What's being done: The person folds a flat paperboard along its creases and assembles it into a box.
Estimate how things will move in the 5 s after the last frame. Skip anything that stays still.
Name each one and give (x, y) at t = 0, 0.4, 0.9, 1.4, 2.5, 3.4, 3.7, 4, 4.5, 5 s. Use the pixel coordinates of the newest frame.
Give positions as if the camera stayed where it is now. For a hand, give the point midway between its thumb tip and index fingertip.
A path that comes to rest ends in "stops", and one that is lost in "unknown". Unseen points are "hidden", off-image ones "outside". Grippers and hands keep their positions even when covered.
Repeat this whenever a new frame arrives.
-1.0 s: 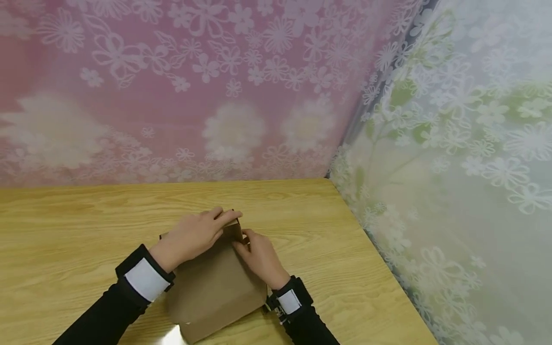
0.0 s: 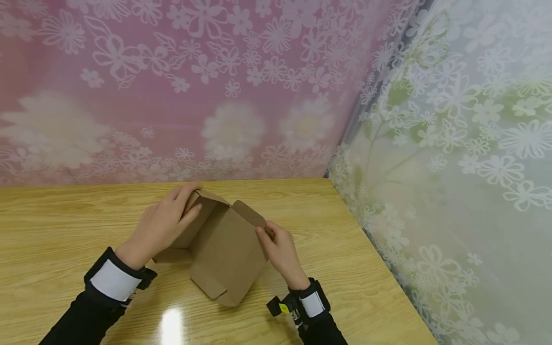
brown cardboard box: (216, 245) (216, 238) (215, 238) (206, 237) (207, 232) (208, 239) (208, 239) (206, 242) (206, 248) (208, 259)
left hand: (206, 196) (207, 197) (212, 210) (201, 214) (184, 224) (176, 220) (178, 221) (181, 223) (180, 228) (182, 243)
right hand: (258, 228) (256, 215) (237, 200) (232, 191) (242, 221) (246, 217) (243, 220) (241, 220) (245, 222) (243, 237)

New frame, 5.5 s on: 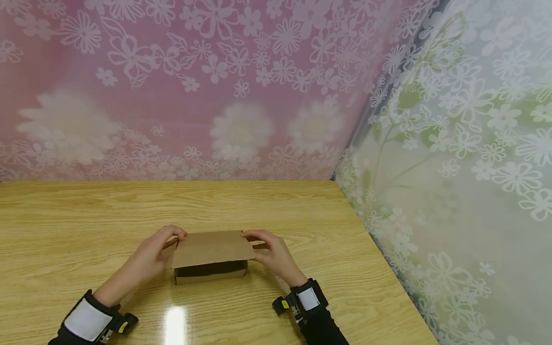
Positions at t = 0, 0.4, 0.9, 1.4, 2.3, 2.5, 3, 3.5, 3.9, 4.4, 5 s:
brown cardboard box: (211, 256) (209, 264) (209, 262) (210, 262) (211, 266) (212, 268) (211, 272) (212, 252) (211, 240) (214, 247) (212, 246)
left hand: (177, 248) (179, 253) (181, 256) (187, 251) (188, 250) (183, 249) (184, 260) (181, 240) (177, 233) (180, 231) (192, 234)
right hand: (250, 243) (251, 248) (248, 239) (244, 241) (240, 245) (244, 243) (246, 257) (248, 243) (249, 237) (246, 238) (245, 238)

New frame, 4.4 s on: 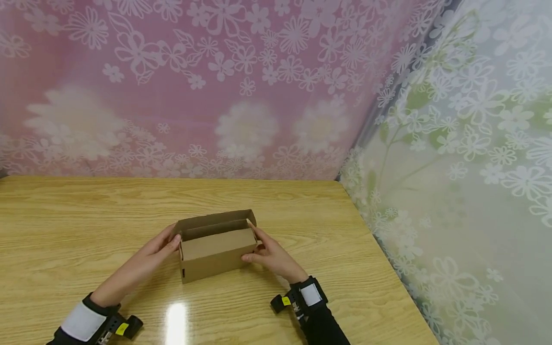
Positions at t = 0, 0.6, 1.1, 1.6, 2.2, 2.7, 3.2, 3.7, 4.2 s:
left hand: (184, 229) (196, 232) (192, 228) (191, 226) (197, 230) (197, 237) (187, 222) (191, 227) (193, 230)
right hand: (249, 238) (249, 238) (253, 225) (250, 226) (251, 230) (253, 231) unknown

